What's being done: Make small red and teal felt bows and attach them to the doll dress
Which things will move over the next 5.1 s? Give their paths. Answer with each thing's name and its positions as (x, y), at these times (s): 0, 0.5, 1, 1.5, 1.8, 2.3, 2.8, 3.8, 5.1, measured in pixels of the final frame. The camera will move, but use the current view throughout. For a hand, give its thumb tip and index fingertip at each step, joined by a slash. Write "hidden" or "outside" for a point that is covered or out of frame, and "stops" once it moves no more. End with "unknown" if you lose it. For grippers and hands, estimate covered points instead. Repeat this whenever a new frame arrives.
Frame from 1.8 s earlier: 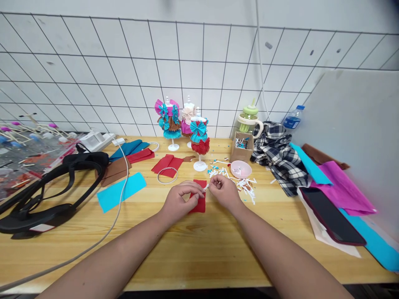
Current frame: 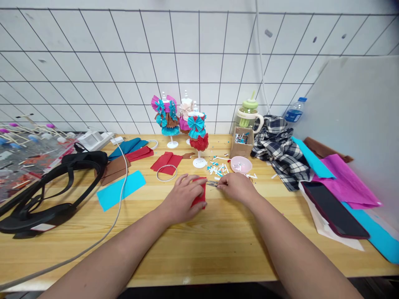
small red felt piece: (200, 194) (200, 184) (196, 187) (196, 187) (196, 186) (199, 186) (198, 183) (199, 184) (200, 187)
left hand: (205, 204)/(204, 200) (212, 217)/(213, 209) (197, 197)/(202, 183) (198, 199)/(199, 200) (199, 201)/(200, 205) (198, 201)/(198, 206) (198, 199)/(196, 202) (199, 198)/(198, 200) (199, 198)/(199, 200)
right hand: (221, 186)/(220, 188) (222, 188)/(221, 189) (199, 201)/(199, 199) (204, 201)/(202, 200) (203, 201)/(204, 201) (203, 202)/(204, 202) (202, 199)/(205, 200) (205, 198)/(207, 200) (205, 197)/(207, 199)

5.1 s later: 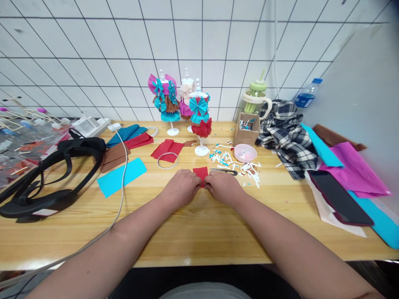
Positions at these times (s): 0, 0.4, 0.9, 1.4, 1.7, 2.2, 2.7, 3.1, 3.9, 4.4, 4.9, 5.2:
small red felt piece: (201, 175) (203, 176) (202, 178) (202, 180) (203, 181) (202, 182) (203, 184) (202, 185) (198, 184) (197, 183) (197, 173) (198, 173)
left hand: (201, 185)/(201, 188) (201, 186)/(201, 187) (201, 186)/(202, 188) (201, 185)/(201, 188) (201, 185)/(201, 187) (201, 184)/(201, 187) (200, 185)/(200, 187) (200, 185)/(200, 187) (201, 184)/(203, 186) (200, 185)/(201, 187) (195, 174)/(196, 175) (194, 175)/(196, 177)
right hand: (207, 185)/(208, 187) (207, 185)/(209, 187) (206, 185)/(209, 185) (206, 185)/(209, 185) (206, 184)/(209, 186) (206, 184)/(209, 186) (206, 184)/(208, 185) (208, 184)/(208, 186) (206, 184)/(207, 184) (205, 185)/(207, 185) (223, 162)/(222, 159) (223, 176)/(219, 174)

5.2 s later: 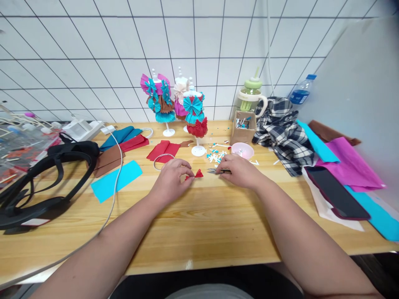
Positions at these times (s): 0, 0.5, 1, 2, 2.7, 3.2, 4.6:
small red felt piece: (196, 174) (194, 170) (199, 171) (199, 168) (207, 195) (194, 188) (208, 207)
left hand: (192, 177)/(193, 178) (194, 175)/(192, 176) (200, 175)/(197, 176) (199, 172)/(196, 172) (200, 192)/(206, 194) (197, 189)/(198, 191) (205, 207)/(209, 208)
right hand: (221, 176)/(217, 175) (218, 176)/(217, 179) (199, 174)/(200, 176) (198, 172)/(200, 175) (203, 189)/(205, 189) (202, 187)/(204, 188) (210, 200)/(207, 201)

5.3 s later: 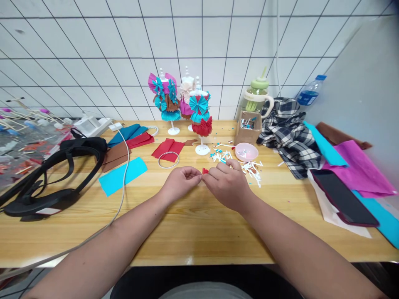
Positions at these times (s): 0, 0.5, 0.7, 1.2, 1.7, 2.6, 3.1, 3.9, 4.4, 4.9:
small red felt piece: (204, 172) (202, 173) (204, 174) (208, 174) (205, 173) (199, 171) (196, 171) (196, 170) (199, 172) (200, 172)
black thread snips: hidden hidden hidden hidden hidden (219, 171) (215, 161) (202, 171) stops
left hand: (203, 179)/(203, 179) (202, 174)/(204, 175) (202, 173)/(205, 176) (205, 177)/(204, 180) (202, 176)/(201, 179) (201, 174)/(200, 174) (200, 171)/(199, 172) (199, 170)/(198, 171) (202, 174)/(201, 174) (203, 174)/(202, 176)
right hand: (208, 178)/(209, 182) (201, 176)/(200, 169) (201, 175)/(205, 170) (203, 185)/(203, 154) (208, 174)/(206, 171) (221, 173)/(220, 170) (217, 165)/(214, 163) (203, 174)/(205, 178) stops

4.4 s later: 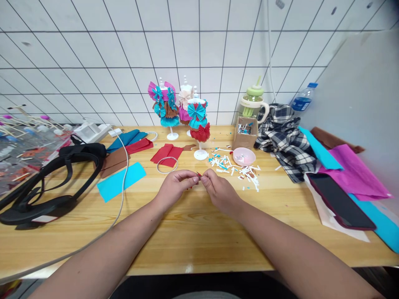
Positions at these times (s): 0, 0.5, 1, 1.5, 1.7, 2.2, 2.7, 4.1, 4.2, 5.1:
small red felt piece: (198, 177) (198, 177) (202, 175) (201, 174) (198, 175) (195, 179) (195, 171) (194, 172) (192, 173) (191, 183)
black thread snips: (201, 175) (201, 176) (213, 173) (219, 169) (217, 171) (215, 172) (204, 173) (200, 178) (203, 173) (211, 175)
left hand: (200, 179)/(199, 180) (201, 179)/(201, 182) (199, 176)/(200, 172) (199, 173)/(200, 172) (201, 177)/(200, 169) (200, 181)/(201, 177) (196, 173)/(194, 173) (200, 177)/(198, 178) (197, 175)/(197, 174) (198, 182)/(200, 183)
right hand: (202, 178)/(204, 183) (202, 178)/(204, 185) (199, 180)/(201, 176) (207, 170)/(208, 173) (204, 174)/(206, 177) (203, 177)/(205, 179) (208, 173)/(206, 184) (201, 175)/(205, 187) (204, 172)/(207, 185) (202, 180)/(204, 182)

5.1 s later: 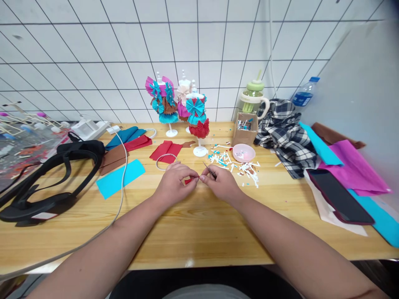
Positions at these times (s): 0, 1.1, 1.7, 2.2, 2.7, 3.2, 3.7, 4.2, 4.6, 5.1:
small red felt piece: (190, 179) (194, 177) (198, 176) (199, 176) (198, 174) (194, 170) (194, 171) (199, 176) (201, 179) (201, 171)
black thread snips: (209, 171) (212, 173) hidden hidden (228, 172) (228, 172) (228, 172) hidden hidden hidden
left hand: (197, 179)/(199, 180) (198, 171)/(195, 170) (201, 178)/(201, 175) (200, 178)/(198, 178) (199, 174)/(198, 170) (196, 171)/(194, 169) (196, 171)/(194, 171) (204, 178)/(200, 176) stops
right hand: (201, 177)/(203, 179) (208, 175)/(205, 172) (200, 179)/(198, 178) (202, 177)/(200, 176) (200, 177)/(200, 177) (197, 176)/(199, 177) (195, 179)/(199, 178) (203, 176)/(204, 177) (202, 175)/(202, 174) (206, 168)/(208, 170)

